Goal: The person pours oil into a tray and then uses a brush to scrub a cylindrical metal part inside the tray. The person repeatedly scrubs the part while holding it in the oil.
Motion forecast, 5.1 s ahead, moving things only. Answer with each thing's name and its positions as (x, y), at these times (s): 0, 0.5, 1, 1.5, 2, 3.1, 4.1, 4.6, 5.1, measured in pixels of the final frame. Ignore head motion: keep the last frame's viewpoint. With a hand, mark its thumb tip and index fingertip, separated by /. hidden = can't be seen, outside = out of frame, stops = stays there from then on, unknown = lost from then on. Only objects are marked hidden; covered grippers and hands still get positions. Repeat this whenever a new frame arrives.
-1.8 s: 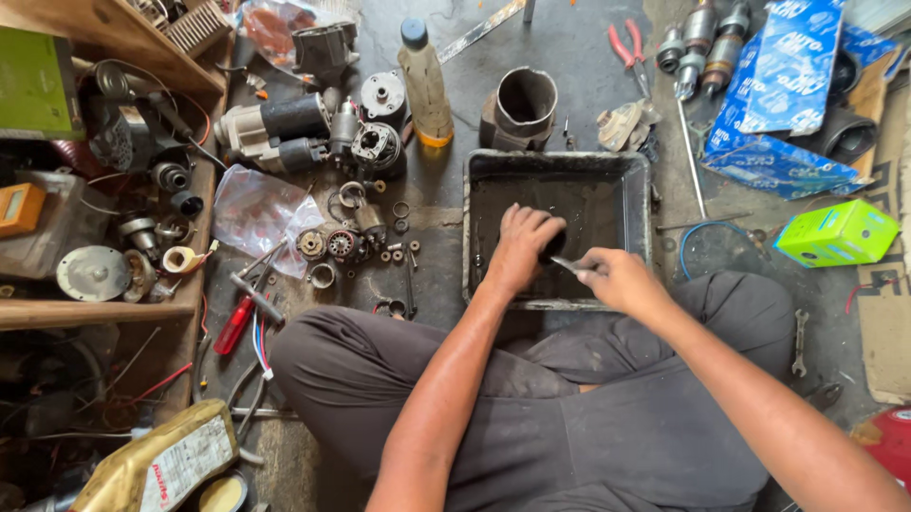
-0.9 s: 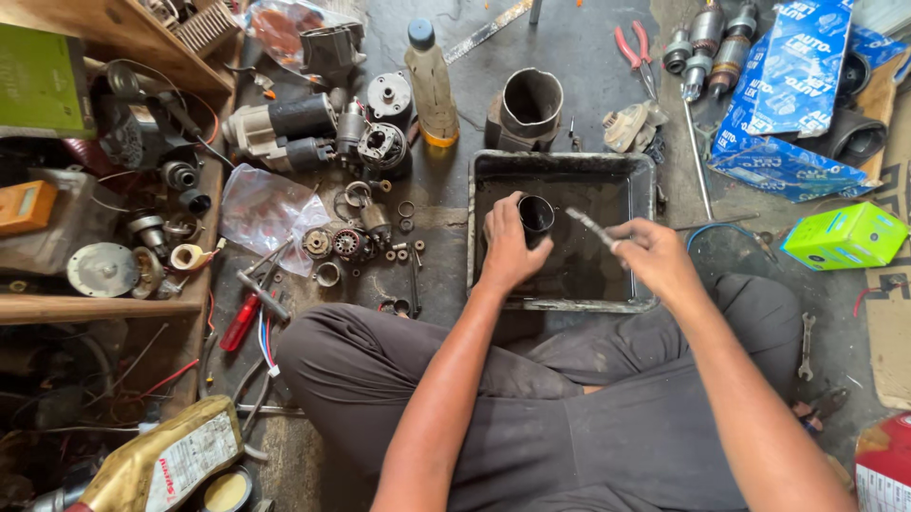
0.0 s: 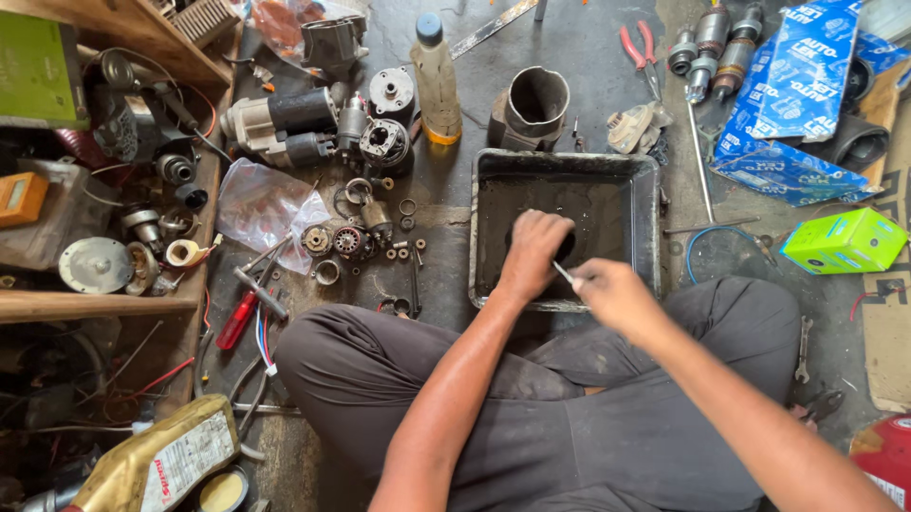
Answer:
dark cylindrical metal housing: (561, 246) (563, 247) (565, 248) (566, 247) (570, 252) (543, 238) (562, 245) (535, 218) (530, 241)
small cleaning brush: (568, 276) (567, 275) (566, 278) (574, 282) (576, 285) (617, 232) (578, 278) (624, 243) (581, 239)
left hand: (561, 250)/(570, 222) (557, 253)/(572, 225) (556, 252)/(571, 226) (554, 256)/(574, 225) (561, 264)/(577, 229) (542, 265)/(537, 206) (556, 255)/(573, 225) (557, 235)/(531, 195) (520, 253)/(522, 236)
right hand: (570, 281)/(565, 277) (575, 283)/(569, 285) (572, 289)/(567, 287) (579, 284)/(578, 274) (583, 291)/(579, 279) (624, 246)/(623, 234) (588, 284)/(576, 279) (635, 259)/(628, 247) (591, 252)/(587, 238)

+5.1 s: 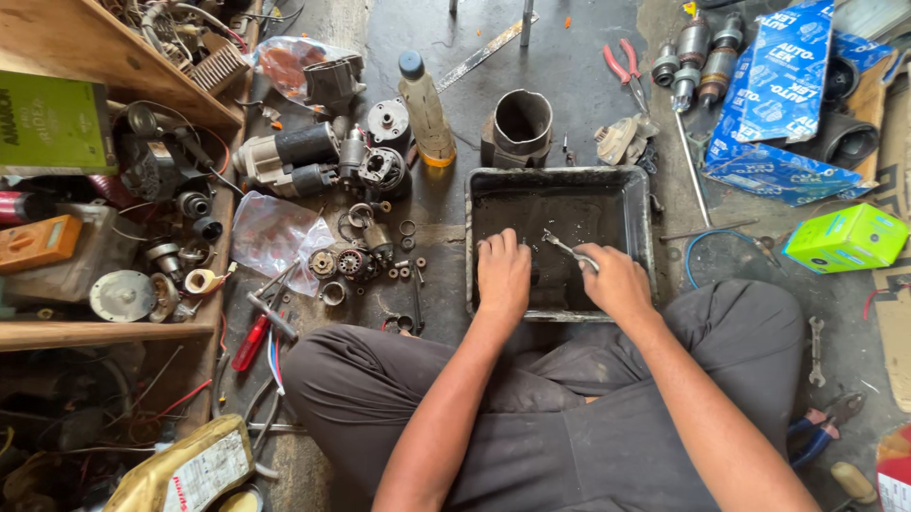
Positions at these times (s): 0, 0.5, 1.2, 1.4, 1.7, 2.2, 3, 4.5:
dark cylindrical metal housing: (522, 256) (540, 249) (549, 259) (551, 256) (551, 262) (552, 263) (541, 246) (558, 254)
small cleaning brush: (572, 252) (596, 252) (578, 258) (572, 278) (579, 257) (583, 255) (585, 255) (571, 239)
left hand: (513, 268)/(514, 252) (537, 265)/(543, 226) (548, 271)/(555, 232) (545, 268)/(557, 230) (557, 267)/(554, 232) (544, 276)/(551, 237) (539, 267)/(541, 224) (562, 277)/(561, 232)
right hand: (582, 264)/(578, 251) (610, 266)/(604, 250) (603, 277)/(590, 262) (591, 298)/(584, 281) (608, 274)/(593, 260) (610, 276)/(590, 254) (604, 267)/(600, 251) (606, 257)/(592, 238)

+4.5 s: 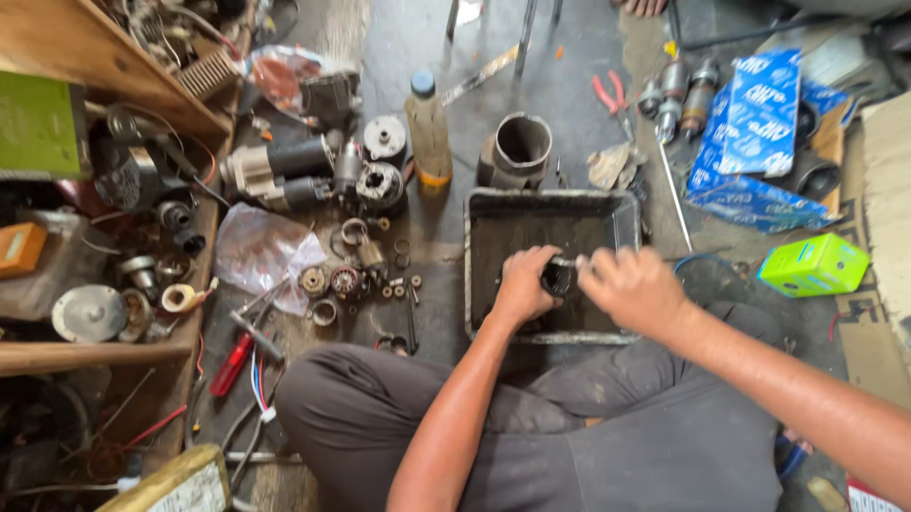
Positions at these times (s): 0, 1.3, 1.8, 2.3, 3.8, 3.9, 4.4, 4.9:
dark cylindrical metal housing: (555, 277) (551, 295) (539, 262) (531, 256) (511, 259) (513, 263) (528, 265) (523, 269)
small cleaning brush: (572, 263) (582, 282) (592, 268) (572, 283) (588, 290) (567, 312) (537, 300) (531, 305)
left hand: (559, 299)/(559, 256) (552, 314)/(555, 270) (545, 287)/(536, 238) (542, 276)/(515, 233) (493, 235)/(512, 241) (500, 241)/(519, 245) (511, 249)/(537, 257) (508, 248)/(537, 256)
right hand: (606, 282)/(592, 264) (608, 301)/(596, 284) (614, 273)/(618, 265) (577, 290)/(580, 283) (600, 314)/(601, 297) (581, 331)/(582, 312) (540, 323)/(536, 304) (533, 323)/(530, 303)

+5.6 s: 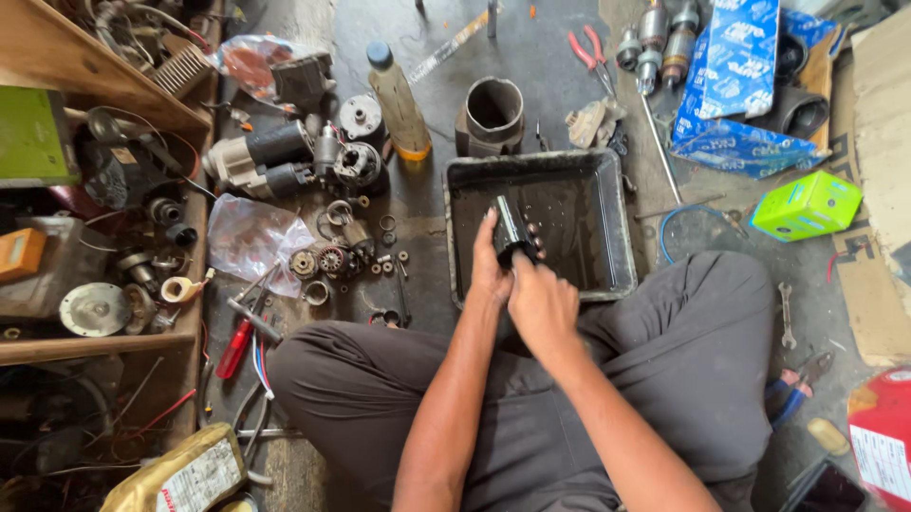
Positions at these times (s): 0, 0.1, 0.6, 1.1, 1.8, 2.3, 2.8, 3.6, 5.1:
small cleaning brush: (518, 263) (512, 281) (520, 269) (515, 263) (525, 277) (571, 242) (556, 278) (515, 266) (521, 271)
left hand: (487, 212)/(519, 221) (487, 209)/(523, 218) (492, 216)/(526, 225) (490, 210)/(525, 219) (506, 221)/(533, 233) (487, 206)/(500, 209) (477, 203)/(497, 207) (486, 212)/(513, 218) (488, 217)/(521, 221)
right hand: (515, 287)/(516, 265) (517, 288)/(518, 260) (517, 289)/(517, 271) (515, 283)/(515, 262) (519, 290)/(527, 281) (575, 261)/(573, 245) (567, 297)/(566, 277) (514, 289)/(512, 272) (515, 291)/(515, 273)

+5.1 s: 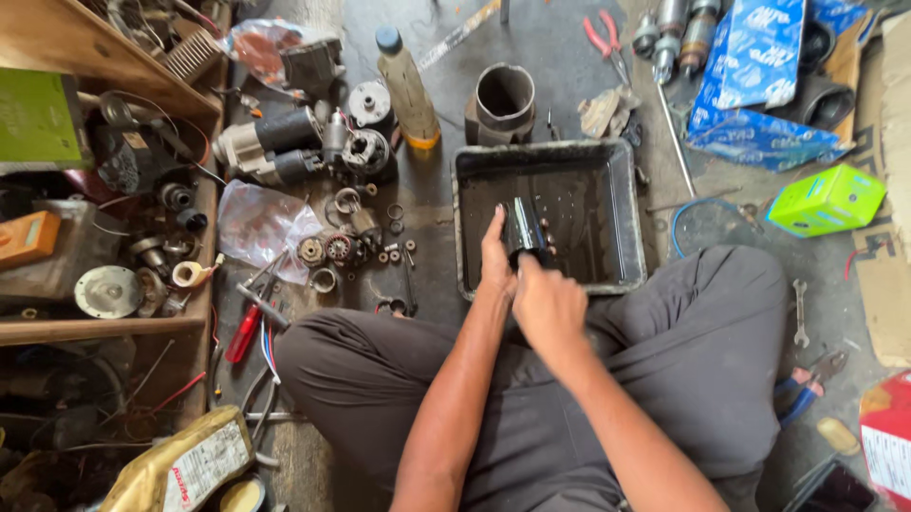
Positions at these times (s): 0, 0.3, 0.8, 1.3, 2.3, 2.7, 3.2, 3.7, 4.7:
dark cylindrical metal housing: (525, 232) (528, 235) (520, 233) (522, 234) (524, 233) (524, 239) (503, 223) (501, 225) (508, 234)
small cleaning brush: (527, 263) (529, 266) (529, 268) (521, 275) (529, 263) (527, 272) (579, 253) (580, 245) (511, 273)
left hand: (494, 207)/(528, 212) (499, 207)/(533, 215) (495, 204)/(529, 214) (502, 201)/(525, 208) (505, 208)/(523, 217) (505, 205)/(529, 216) (478, 200)/(490, 204) (469, 195)/(501, 199) (485, 204)/(520, 208)
right hand: (521, 283)/(521, 265) (527, 284)/(529, 263) (530, 288)/(534, 271) (530, 292)/(531, 263) (533, 297)/(532, 271) (524, 288)/(522, 268) (585, 269)/(581, 252) (588, 265)/(587, 244) (523, 292)/(523, 265)

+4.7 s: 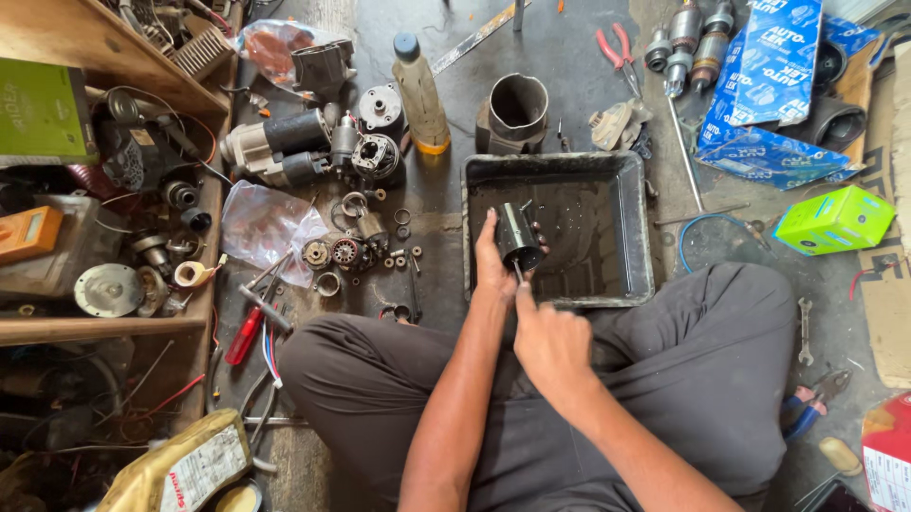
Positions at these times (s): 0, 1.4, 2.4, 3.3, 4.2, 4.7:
small cleaning brush: (520, 277) (540, 276) (559, 269) (546, 278) (532, 269) (527, 272)
left hand: (494, 207)/(529, 212) (512, 207)/(541, 218) (479, 206)/(508, 209) (496, 201)/(531, 205) (497, 204)/(531, 212) (502, 204)/(539, 212)
right hand: (531, 297)/(531, 270) (546, 294)/(543, 265) (584, 276)/(575, 268) (558, 299)/(560, 280) (537, 292)/(536, 266) (530, 293)/(532, 276)

